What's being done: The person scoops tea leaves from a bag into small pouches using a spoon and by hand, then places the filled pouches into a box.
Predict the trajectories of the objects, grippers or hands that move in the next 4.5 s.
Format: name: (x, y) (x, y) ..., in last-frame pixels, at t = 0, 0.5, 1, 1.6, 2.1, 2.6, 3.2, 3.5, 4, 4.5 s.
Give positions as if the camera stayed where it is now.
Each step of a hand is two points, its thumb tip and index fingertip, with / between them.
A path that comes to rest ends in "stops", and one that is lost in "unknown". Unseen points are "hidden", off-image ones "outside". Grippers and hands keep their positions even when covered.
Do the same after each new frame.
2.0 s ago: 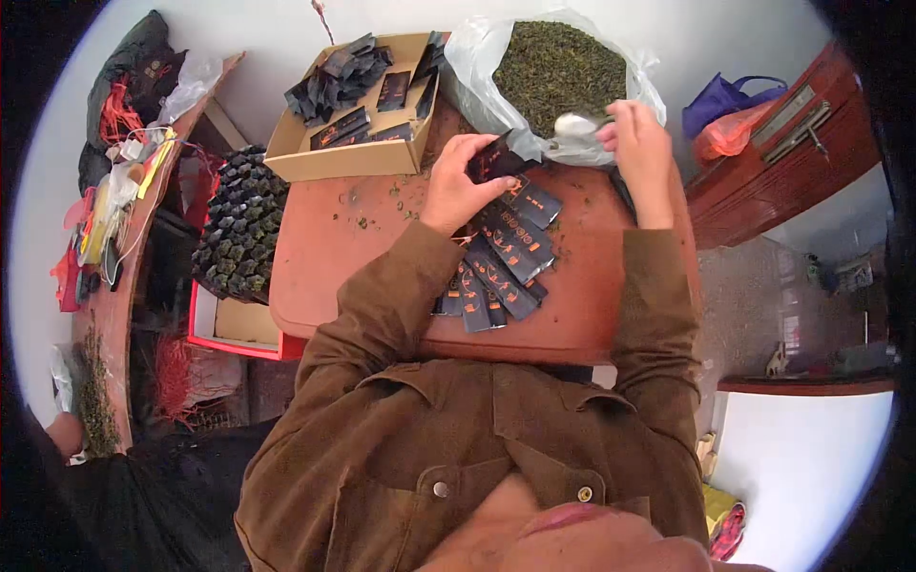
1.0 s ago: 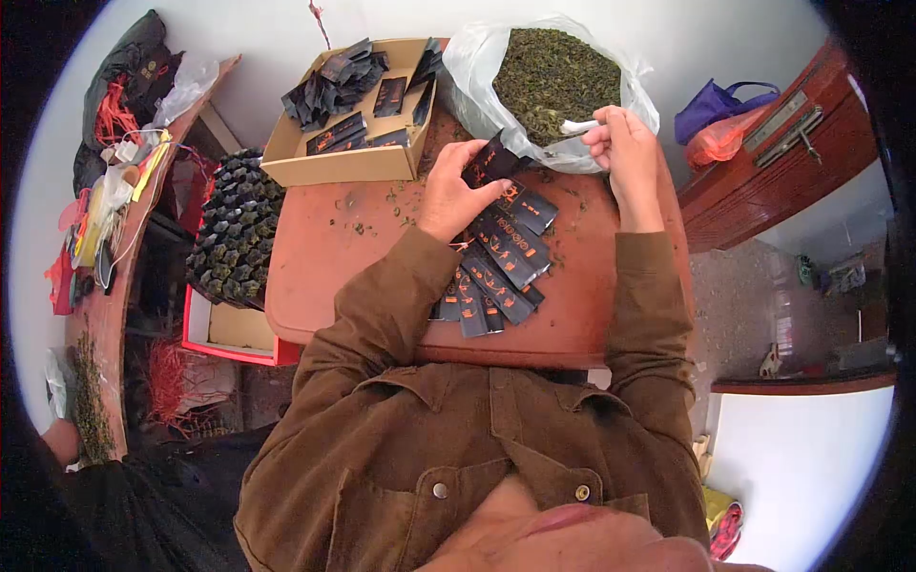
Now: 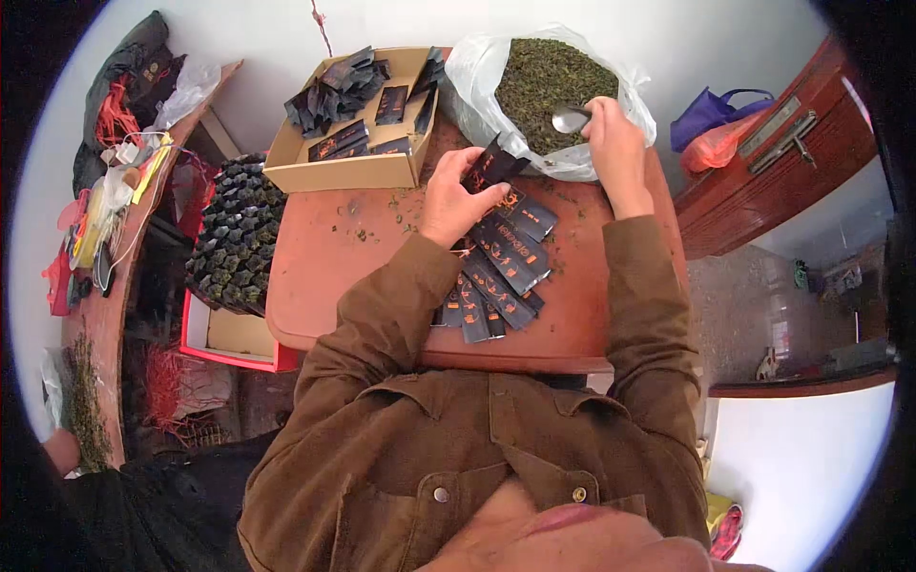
metal spoon: (575, 120) (549, 139) (574, 127) (576, 128) (578, 130) (551, 147) (573, 132) (532, 141) (563, 108) (468, 76)
left hand: (502, 190)/(482, 155) (504, 189)/(483, 156) (504, 189)/(483, 155) (504, 189)/(484, 155) (498, 180)/(477, 147) (497, 181)/(475, 148) (503, 189)/(483, 154) (502, 188)/(482, 154) (501, 184)/(479, 150) (491, 175)/(467, 146)
right hand: (596, 107)/(591, 108) (565, 118)/(552, 124) (600, 112)/(585, 115) (529, 136)/(534, 134) (600, 109)/(599, 111) (577, 127)/(564, 132) (607, 114)/(589, 117) (555, 127)/(549, 125) (592, 102)/(586, 100) (479, 75)/(476, 68)

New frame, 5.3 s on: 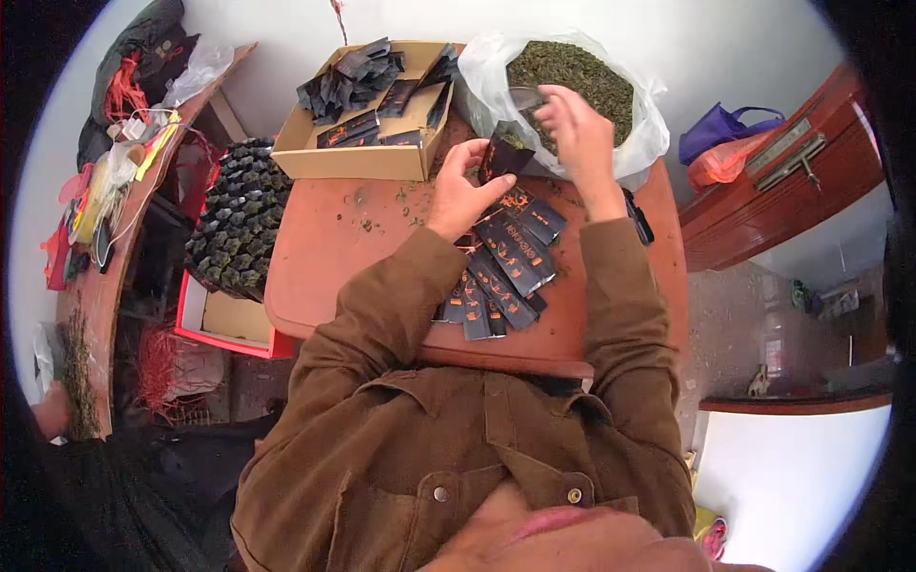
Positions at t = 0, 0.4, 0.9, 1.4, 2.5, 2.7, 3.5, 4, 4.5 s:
metal spoon: (528, 99) (636, 182) (644, 187) (642, 186) (623, 189) (621, 189) (612, 191) (612, 192) (603, 190)
black pouch with orange print: (505, 154) (508, 158) (352, 149) (191, 291) (202, 278) (201, 274) (199, 279) (200, 277) hidden
left hand: (509, 181)/(488, 144) (515, 186)/(496, 145) (370, 184)/(338, 154) (207, 290)/(190, 293) (208, 278)/(195, 271) (210, 273)/(195, 262) (209, 279)/(188, 276) (206, 292)/(193, 287) (318, 210)/(323, 189)
right hand: (555, 100)/(545, 89) (669, 184)/(657, 174) (652, 192)/(654, 218) (649, 194)/(649, 214) (640, 194)/(633, 198) (639, 195)/(631, 194) (631, 193)/(623, 193) stops

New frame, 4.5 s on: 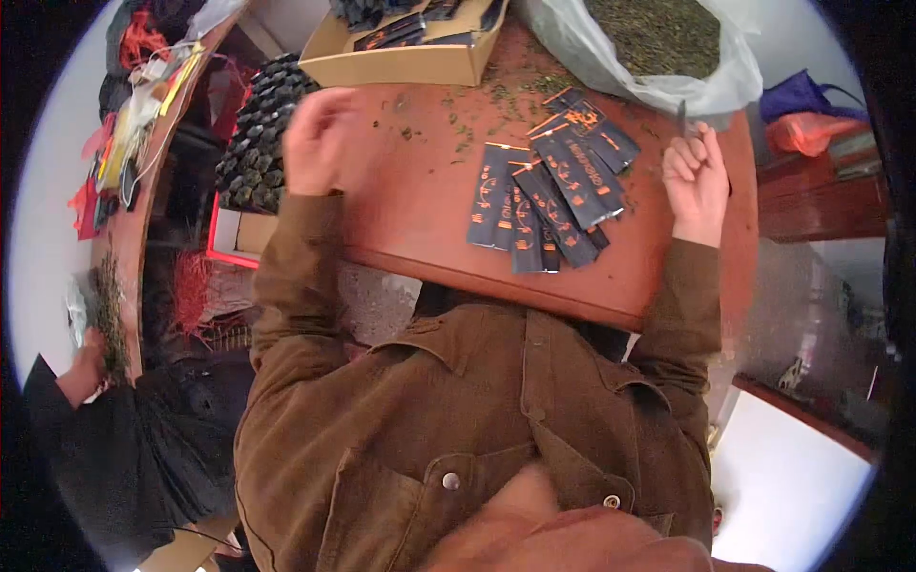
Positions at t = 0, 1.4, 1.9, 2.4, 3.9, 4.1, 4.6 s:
metal spoon: (681, 120) (647, 124) (632, 111) (628, 116) (674, 92) (672, 72) (623, 52)
black pouch with orange print: (575, 109) (565, 118) (566, 118) (560, 116) (561, 99) (552, 81) (557, 78)
left hand: (343, 116)/(348, 93) (567, 134)/(580, 85) (569, 136)/(580, 88) (566, 132)/(574, 87) (573, 127)/(566, 80) (563, 109)/(546, 65) (565, 104)/(551, 58)
right hand: (712, 130)/(704, 130) (704, 134)/(682, 126) (678, 129)/(659, 121) (678, 125)/(650, 115) (733, 120)/(710, 107) (715, 67)/(697, 70) (649, 25)/(635, 33)

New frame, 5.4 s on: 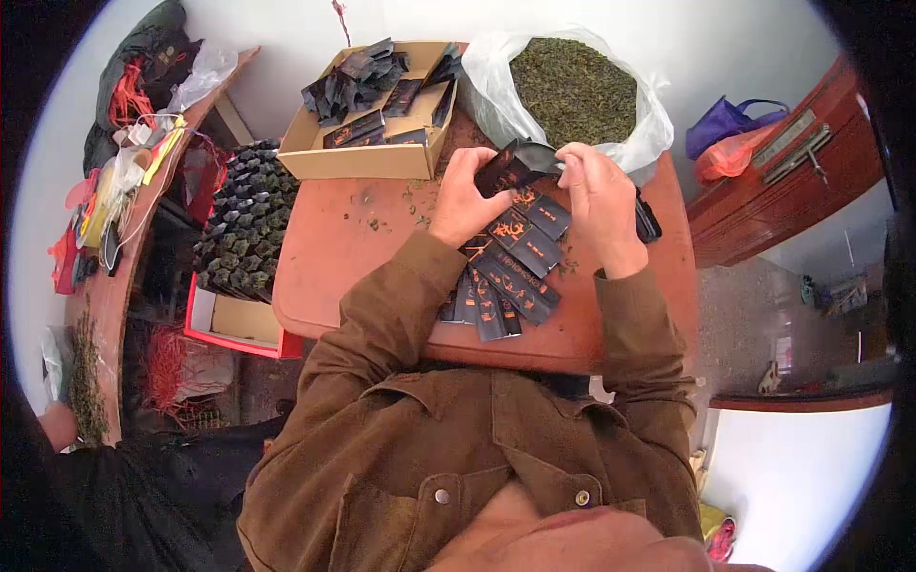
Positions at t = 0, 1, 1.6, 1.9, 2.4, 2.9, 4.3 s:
metal spoon: (552, 163) (561, 161) (580, 124) (553, 132) (576, 122) (569, 146) (557, 132)
right hand: (572, 155)/(567, 151) (590, 153)/(579, 148) (620, 109)/(605, 116) (576, 110)/(566, 116) (604, 116)/(592, 114) (609, 126)/(594, 132) (580, 114)/(569, 118)

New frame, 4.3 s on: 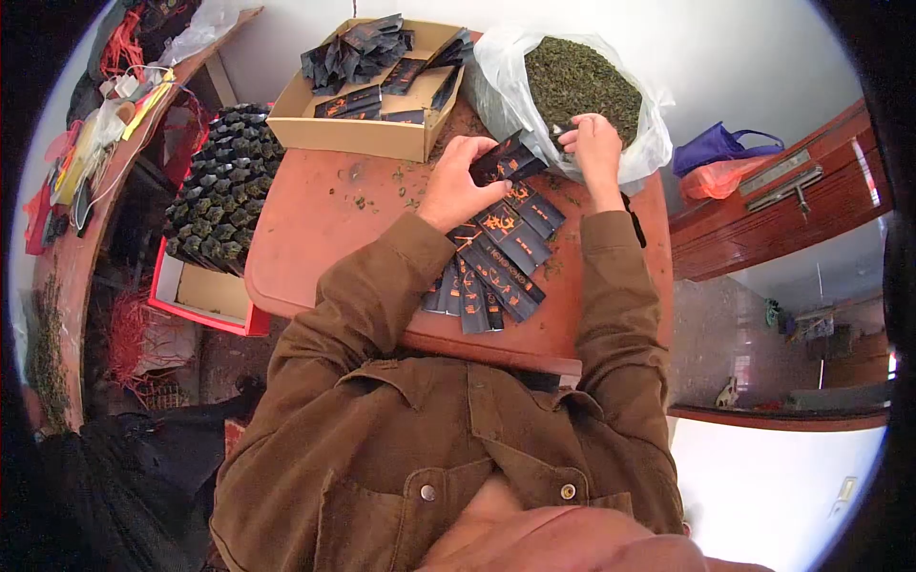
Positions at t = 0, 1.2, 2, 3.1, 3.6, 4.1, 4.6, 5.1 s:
metal spoon: (560, 133) (571, 152) (591, 76) hidden hidden (594, 135) (596, 131) (593, 139)
right hand: (586, 119)/(574, 121) (611, 138)/(595, 142) (611, 71)/(603, 67) (579, 91)/(581, 93) (597, 103)/(600, 109) (607, 117)/(608, 125) (625, 127)/(612, 125) (623, 128)/(608, 130)

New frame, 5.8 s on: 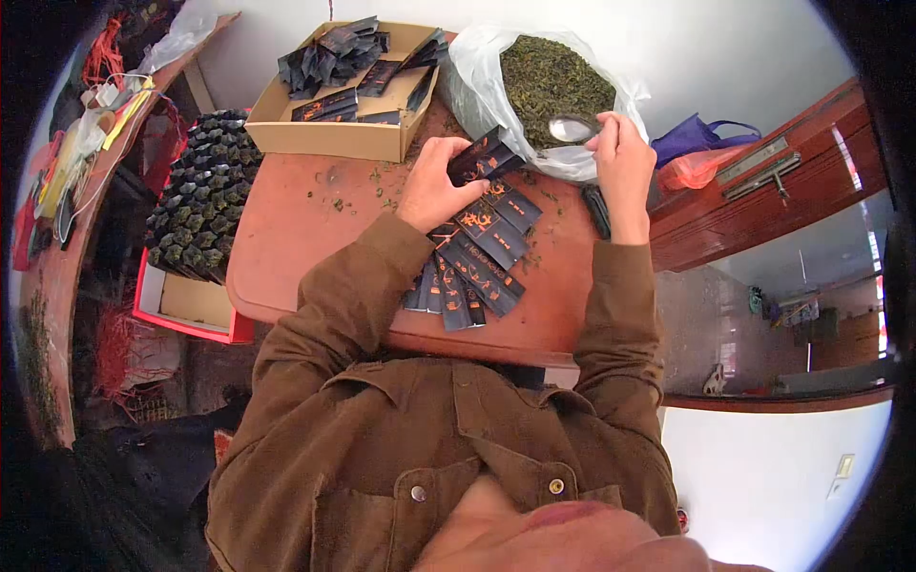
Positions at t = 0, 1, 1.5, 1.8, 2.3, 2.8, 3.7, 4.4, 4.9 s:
metal spoon: (577, 129) (559, 137) (561, 136) (540, 139) (560, 134) (573, 164) (570, 171) (562, 170) (560, 171)
black pouch with orange print: (484, 159) (483, 158) (485, 159) (482, 151) (483, 155) (450, 133) (174, 286) (150, 268) (156, 259)
left hand: (481, 184)/(466, 147) (482, 182)/(466, 147) (484, 182)/(467, 148) (481, 178)/(461, 143) (481, 181)/(464, 145) (455, 169)/(422, 122) (191, 287)/(170, 287) (161, 260)/(145, 261) (166, 254)/(159, 259)
right hand: (609, 120)/(600, 120) (589, 133)/(576, 130) (597, 124)/(581, 125) (574, 130)/(558, 129) (596, 162)/(589, 146) (611, 178)/(600, 166) (605, 181)/(596, 170) (592, 181)/(584, 172) (590, 181)/(581, 172)

